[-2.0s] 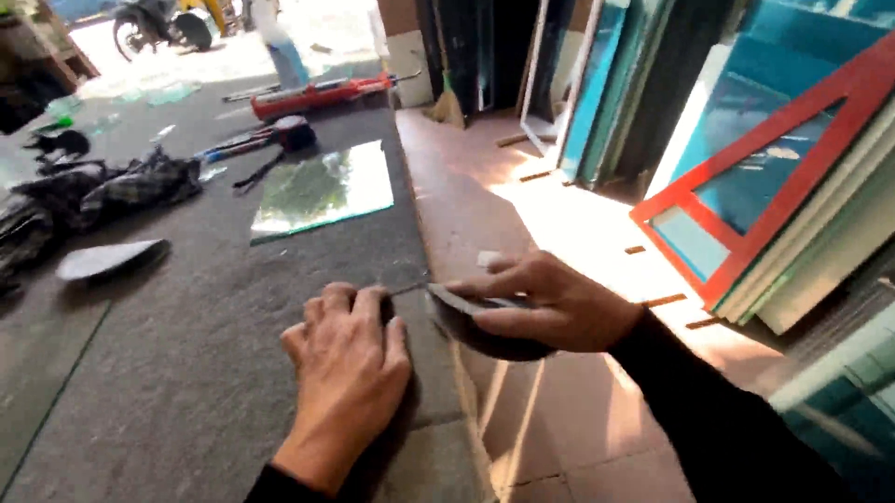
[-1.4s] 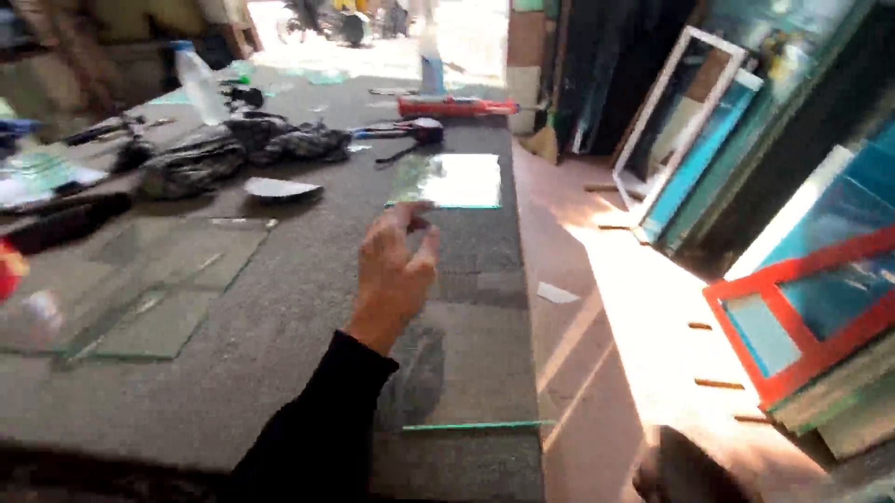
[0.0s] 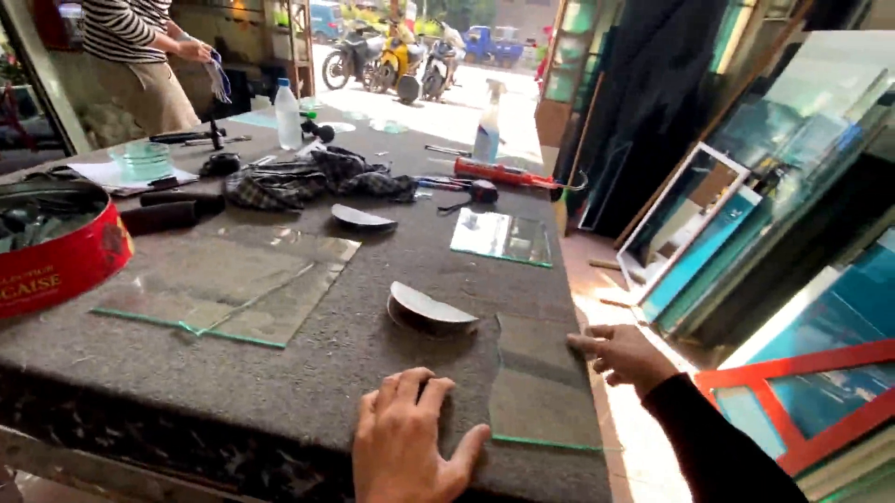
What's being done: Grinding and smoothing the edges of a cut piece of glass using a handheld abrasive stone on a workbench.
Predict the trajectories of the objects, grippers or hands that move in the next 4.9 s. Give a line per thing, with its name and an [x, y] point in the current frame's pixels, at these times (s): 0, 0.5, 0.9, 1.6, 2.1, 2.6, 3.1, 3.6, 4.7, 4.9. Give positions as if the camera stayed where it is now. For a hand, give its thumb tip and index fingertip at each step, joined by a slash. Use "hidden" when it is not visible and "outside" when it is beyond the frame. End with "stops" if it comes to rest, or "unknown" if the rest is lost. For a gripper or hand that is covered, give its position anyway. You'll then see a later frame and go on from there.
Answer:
half-round abrasive stone: [431, 310] [447, 317] [408, 295] [391, 288] stops
wavy-edged glass pane: [545, 380] [552, 384] [538, 256] [506, 266] [490, 247] [494, 259] [489, 268] stops
left hand: [486, 428]/[452, 385] [439, 332]/[454, 288] [420, 296]/[416, 258] [447, 229]/[476, 248] [429, 222]/[463, 239] [436, 228]/[469, 253] [435, 227]/[467, 255] [429, 229]/[461, 255] [412, 231]/[452, 250] [411, 230]/[445, 247]
right hand: [568, 335]/[585, 331] [622, 344]/[627, 354] [594, 286]/[603, 280] [533, 318]/[539, 274] [577, 306]/[570, 297] [558, 297]/[541, 262] [532, 312]/[532, 264] [553, 335]/[534, 323] [529, 337]/[537, 273] [532, 342]/[532, 279]

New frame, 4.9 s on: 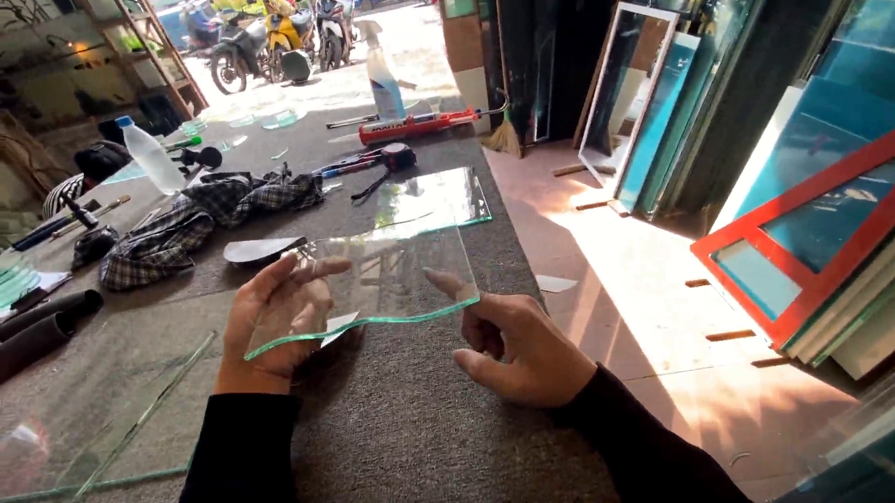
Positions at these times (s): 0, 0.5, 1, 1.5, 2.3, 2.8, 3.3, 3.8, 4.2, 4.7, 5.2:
wavy-edged glass pane: [371, 282] [372, 280] [406, 315] [434, 287] [421, 296] [426, 288] [443, 244] [435, 207] [400, 147] [402, 163] [404, 166]
wavy-edged glass pane: [91, 412] [91, 412] [91, 412] [91, 412] [91, 412] [86, 405] [79, 397] [301, 292] [334, 262] [329, 274] [315, 271]
left hand: [288, 261]/[339, 262] [290, 255]/[339, 268] [316, 255]/[371, 274] [225, 325]/[229, 308] [83, 490]/[79, 467] [51, 460]/[34, 448] [55, 335]/[50, 330] [281, 217]/[276, 228] [311, 210]/[320, 218] [304, 222]/[309, 210] [314, 226]/[316, 199]
right hand: [458, 357]/[432, 277] [471, 351]/[443, 323] [474, 303]/[453, 324] [505, 288]/[486, 304] [497, 293]/[483, 309] [498, 284]/[484, 307] [526, 265]/[516, 276] [532, 216]/[503, 232] [490, 128]/[462, 152] [491, 142]/[496, 177] [486, 149]/[483, 178]

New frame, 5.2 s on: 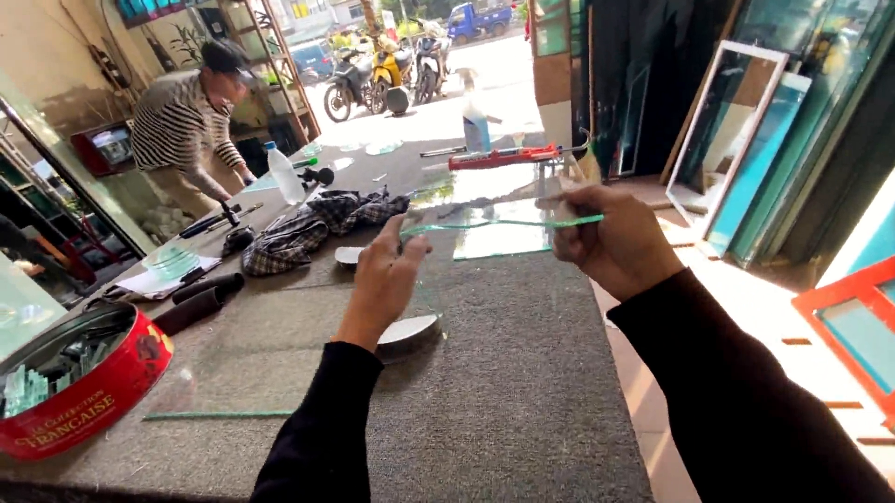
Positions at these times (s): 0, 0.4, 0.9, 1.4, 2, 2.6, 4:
wavy-edged glass pane: [501, 200] [499, 201] [492, 198] [503, 187] [519, 196] [524, 200] [494, 189]
wavy-edged glass pane: [417, 275] [426, 271] [419, 275] [403, 270] [396, 267] [388, 271] [395, 264]
left hand: [426, 239]/[427, 219] [384, 221]/[427, 210] [392, 213]/[421, 230] [396, 212]/[408, 223] [393, 210]/[401, 229] [392, 212]/[396, 230] [385, 206]/[405, 228]
right hand: [568, 190]/[564, 213] [564, 196]/[561, 216] [558, 188]/[562, 212] [569, 175]/[543, 189] [574, 185]/[580, 201] [583, 181]/[579, 199] [532, 198]/[519, 198]

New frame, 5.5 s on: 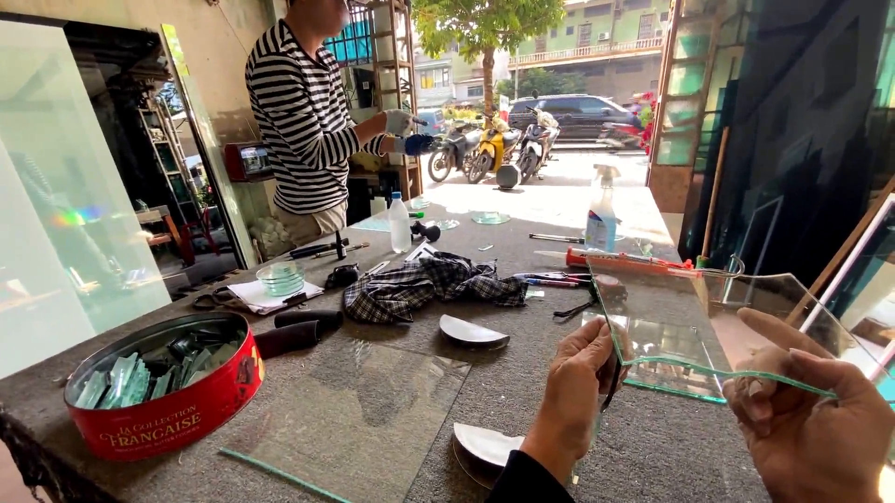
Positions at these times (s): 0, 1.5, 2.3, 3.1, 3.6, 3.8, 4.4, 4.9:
left hand: [608, 333]/[615, 324] [611, 329]/[609, 340] [627, 348]/[621, 333] [647, 375]/[626, 338] [640, 368]/[621, 339] [636, 365]/[621, 341] [646, 374]/[623, 342] [633, 364]/[614, 339]
right hand: [798, 360]/[744, 314] [796, 356]/[743, 316] [800, 356]/[754, 315] [809, 360]/[778, 362] [804, 358]/[770, 379] [798, 360]/[766, 379] [805, 363]/[777, 369] [773, 352]/[738, 327]

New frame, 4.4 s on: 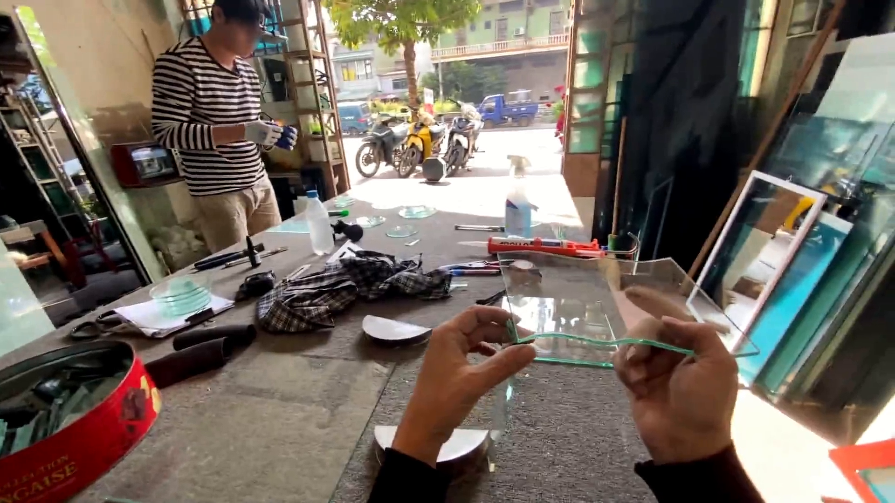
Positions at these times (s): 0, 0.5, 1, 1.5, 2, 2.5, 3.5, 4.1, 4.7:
wavy-edged glass pane: [615, 306] [599, 303] [590, 302] [597, 307] [603, 307] [597, 312] [591, 317] [598, 311] [615, 313]
wavy-edged glass pane: [505, 366] [496, 369] [494, 370] [504, 371] [506, 372] [506, 372] [495, 384] [479, 375] [456, 370]
left hand: [535, 352]/[519, 324] [523, 345]/[510, 322] [514, 348]/[488, 297] [494, 341]/[483, 301] [495, 349]/[483, 304] [479, 335]/[483, 301] [500, 361]/[480, 294] [504, 374]/[473, 285] [489, 392]/[459, 282]
right hand: [668, 325]/[647, 332] [644, 317]/[617, 299] [630, 306]/[621, 321] [625, 313]/[614, 323] [630, 325]/[617, 311] [629, 328]/[615, 310] [626, 330]/[604, 300] [647, 333]/[624, 322] [646, 323]/[619, 304]

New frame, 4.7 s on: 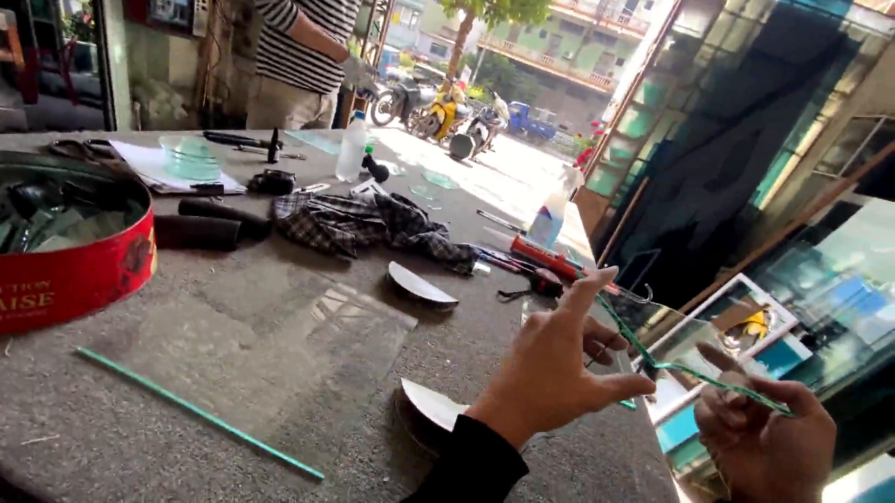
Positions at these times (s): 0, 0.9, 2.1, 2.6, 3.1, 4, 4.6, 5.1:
wavy-edged glass pane: [706, 356] [677, 348] [681, 343] [664, 358] [646, 349] [636, 346] [641, 356] [642, 366]
wavy-edged glass pane: [594, 356] [569, 370] [594, 392] [616, 385] [627, 383] [632, 383] [630, 392] [607, 410]
left hand: [656, 394]/[616, 267] [594, 322]/[580, 308] [637, 412]/[604, 379] [681, 393]/[638, 356] [691, 395]/[646, 369] [684, 395]/[637, 324] [686, 408]/[638, 334] [661, 426]/[642, 369]
right hand: [752, 379]/[705, 350] [742, 385]/[693, 343] [751, 389]/[700, 341] [730, 397]/[685, 346] [717, 391]/[682, 359] [714, 391]/[670, 341] [708, 388]/[666, 337] [710, 391]/[674, 350]

